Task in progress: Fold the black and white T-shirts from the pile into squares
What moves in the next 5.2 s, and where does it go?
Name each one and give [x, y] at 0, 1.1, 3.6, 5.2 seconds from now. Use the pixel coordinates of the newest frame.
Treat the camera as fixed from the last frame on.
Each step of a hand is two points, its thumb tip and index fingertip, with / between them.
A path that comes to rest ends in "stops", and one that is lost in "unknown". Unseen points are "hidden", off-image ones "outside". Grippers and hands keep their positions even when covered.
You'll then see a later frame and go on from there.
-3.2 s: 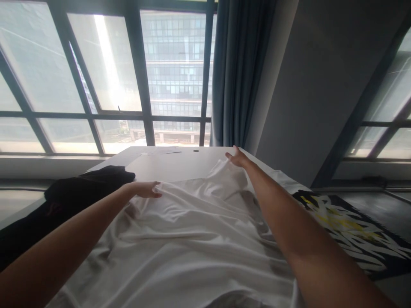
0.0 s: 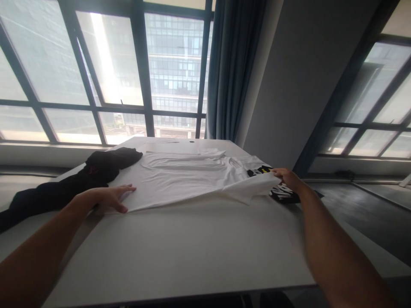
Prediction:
white T-shirt: [186, 178] [187, 179] [187, 189] [190, 173]
left hand: [124, 211]/[134, 188] [150, 194]/[151, 185] [103, 213]/[108, 212] [122, 181]/[120, 177]
right hand: [274, 175]/[274, 178] [236, 194]/[236, 194] [266, 207]/[252, 198] [247, 186]/[242, 182]

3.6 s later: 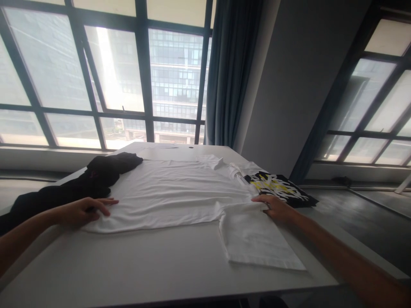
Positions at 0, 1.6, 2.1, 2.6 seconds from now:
white T-shirt: [186, 193] [189, 177] [188, 188] [187, 187]
left hand: [104, 216]/[108, 216] [123, 185]/[121, 180] [119, 203]/[126, 191] [124, 183]/[119, 188]
right hand: [263, 211]/[250, 202] [244, 191]/[240, 187] [258, 195]/[244, 184] [240, 174]/[241, 181]

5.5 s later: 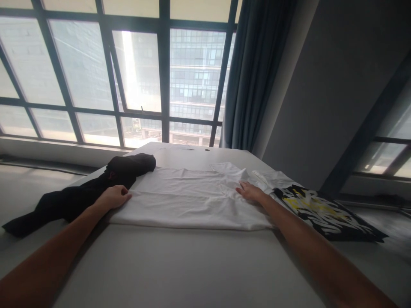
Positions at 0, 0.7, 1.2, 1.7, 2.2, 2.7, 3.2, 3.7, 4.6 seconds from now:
white T-shirt: [194, 196] [206, 199] [207, 201] [209, 203] [209, 204] [204, 203] [203, 212] [193, 214] [201, 215]
left hand: [132, 195]/[127, 195] [120, 219]/[120, 208] [119, 219]/[118, 209] [115, 223]/[121, 205] [141, 202]/[137, 195] [155, 209]/[153, 196] [160, 186]/[155, 188] [161, 174]/[162, 173] [143, 176]/[143, 177]
right hand: [236, 188]/[238, 183] [278, 215]/[281, 209] [305, 234]/[299, 224] [316, 231]/[310, 225] [288, 213]/[287, 207] [258, 212]/[254, 201] [248, 194]/[254, 194] [232, 175]/[229, 171] unknown

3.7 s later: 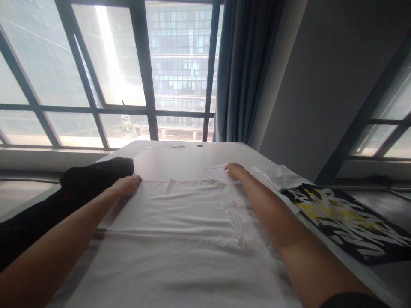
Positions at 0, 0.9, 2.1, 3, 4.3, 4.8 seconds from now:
white T-shirt: [183, 231] [192, 240] [194, 258] [191, 252] [187, 237] [190, 244]
left hand: [139, 183]/[141, 181] [100, 198]/[104, 197] [93, 223]/[99, 217] [77, 233]/[91, 229] unknown

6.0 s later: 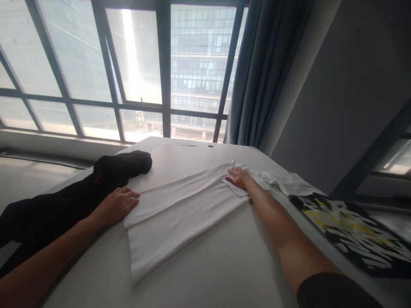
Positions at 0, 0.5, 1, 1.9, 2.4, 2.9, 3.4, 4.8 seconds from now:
white T-shirt: [186, 205] [186, 207] [210, 204] [229, 218] [235, 223] [233, 224] [233, 226] [234, 237]
left hand: [138, 201]/[140, 198] [140, 202]/[141, 202] [170, 220]/[173, 217] [199, 279]/[199, 242] [213, 255]/[207, 257] [220, 273]/[214, 274] [221, 299]/[222, 271] [200, 276]/[204, 241]
right hand: [225, 178]/[228, 170] [213, 178]/[224, 175] [215, 169]/[218, 164] [244, 281]/[236, 244] [273, 271]/[257, 270] [270, 295]/[257, 270] [273, 288]/[274, 286] [272, 228]/[269, 226]

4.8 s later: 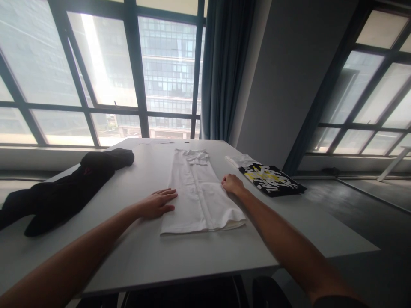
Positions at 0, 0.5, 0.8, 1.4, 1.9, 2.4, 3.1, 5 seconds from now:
white T-shirt: [198, 191] [196, 193] [196, 194] [195, 193] [197, 191] [197, 194] [197, 193] [194, 179]
left hand: [175, 207]/[178, 196] [174, 211]/[179, 197] [174, 211]/[179, 199] [191, 230]/[197, 219] [200, 240]/[213, 227] [173, 240]/[179, 233] [163, 232]/[169, 237] [163, 152]/[165, 162]
right hand: [222, 184]/[222, 185] [206, 192]/[209, 183] [199, 200]/[201, 192] [200, 192]/[203, 196] [224, 201]/[224, 199] [243, 235]/[227, 210] [243, 222]/[234, 219] [218, 160]/[218, 165]

